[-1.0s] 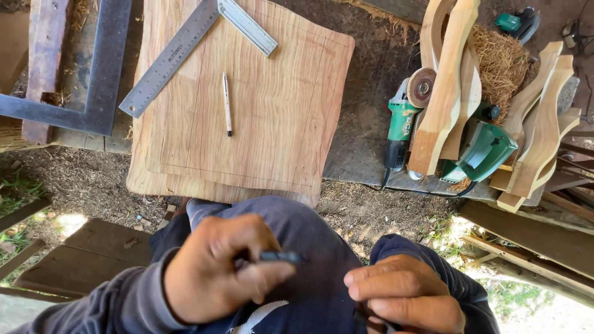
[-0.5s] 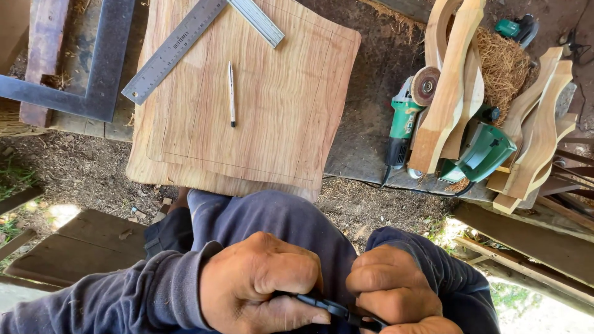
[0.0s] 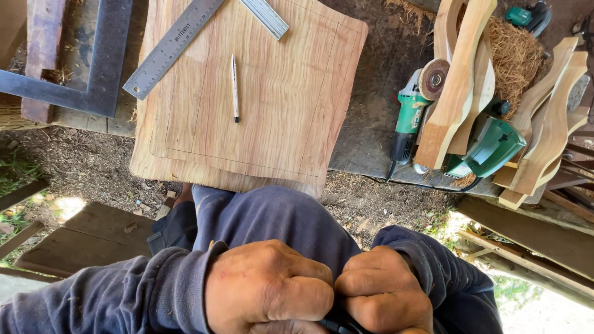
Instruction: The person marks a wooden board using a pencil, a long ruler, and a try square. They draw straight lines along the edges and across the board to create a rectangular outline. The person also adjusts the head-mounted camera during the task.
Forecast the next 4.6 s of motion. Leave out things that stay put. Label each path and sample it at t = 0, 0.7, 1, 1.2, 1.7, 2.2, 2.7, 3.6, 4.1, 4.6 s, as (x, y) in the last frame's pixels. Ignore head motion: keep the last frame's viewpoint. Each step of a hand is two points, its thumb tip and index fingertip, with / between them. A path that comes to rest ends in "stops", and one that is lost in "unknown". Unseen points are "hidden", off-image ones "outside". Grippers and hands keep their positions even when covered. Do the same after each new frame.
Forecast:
white pen with black tip: (235, 89) (246, 82) (235, 75) (157, 50) (156, 52) (67, 48) (72, 67) (87, 70) hidden hidden
small silver try square: (193, 20) (193, 20) (193, 20) (193, 20) (194, 4) outside outside outside outside outside
wavy-edged wooden board with marked outline: (256, 80) (256, 80) (269, 83) (265, 84) (261, 85) (265, 88) (267, 90) (275, 84) (279, 91) (273, 88)
left hand: outside/(280, 310) (257, 106)/(246, 73) (236, 101)/(244, 75) (182, 77)/(176, 44) (185, 49)/(159, 49) (114, 59)/(89, 52) (111, 78)/(88, 64) (111, 76)/(86, 59) (232, 107)/(241, 106) (363, 187)/(382, 171)
right hand: outside/(359, 320) (321, 161)/(337, 134) (336, 144)/(354, 124) (335, 138)/(353, 123) (343, 136)/(353, 126) (348, 137)/(354, 128) (347, 139)/(352, 131) (348, 134)/(352, 128) (312, 137)/(324, 110) (298, 138)/(311, 100)

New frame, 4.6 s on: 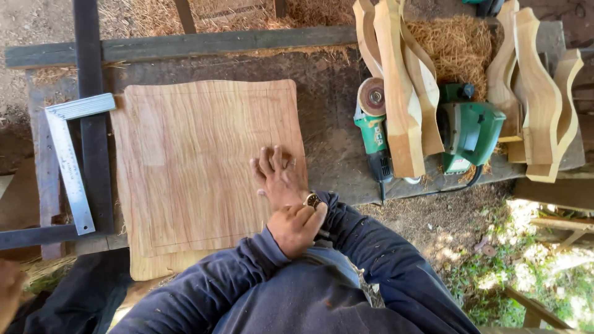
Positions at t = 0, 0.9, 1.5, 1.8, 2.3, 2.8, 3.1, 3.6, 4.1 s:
white pen with black tip: hidden hidden (151, 221) (137, 223) (98, 222) (71, 188) (69, 167) (137, 218) (130, 215)
small silver try square: (65, 150) (65, 150) (65, 150) (65, 150) (65, 150) (57, 143) (62, 130) stops
wavy-edged wooden board with marked outline: (218, 165) (218, 165) (228, 164) (225, 163) (217, 161) (215, 153) stops
left hand: (314, 224)/(322, 203) (312, 227)/(319, 210) (166, 214)/(157, 203) (151, 213)/(142, 211) (123, 213)/(107, 213) (98, 184)/(78, 183) (91, 170)/(76, 167) (165, 212)/(144, 206) (161, 210)/(138, 205)
right hand: (258, 195)/(253, 160) (261, 191)/(255, 157) (262, 191)/(260, 162) (267, 177)/(283, 148) (266, 187)/(287, 158) (264, 231)/(295, 191) (270, 231)/(308, 194) stops

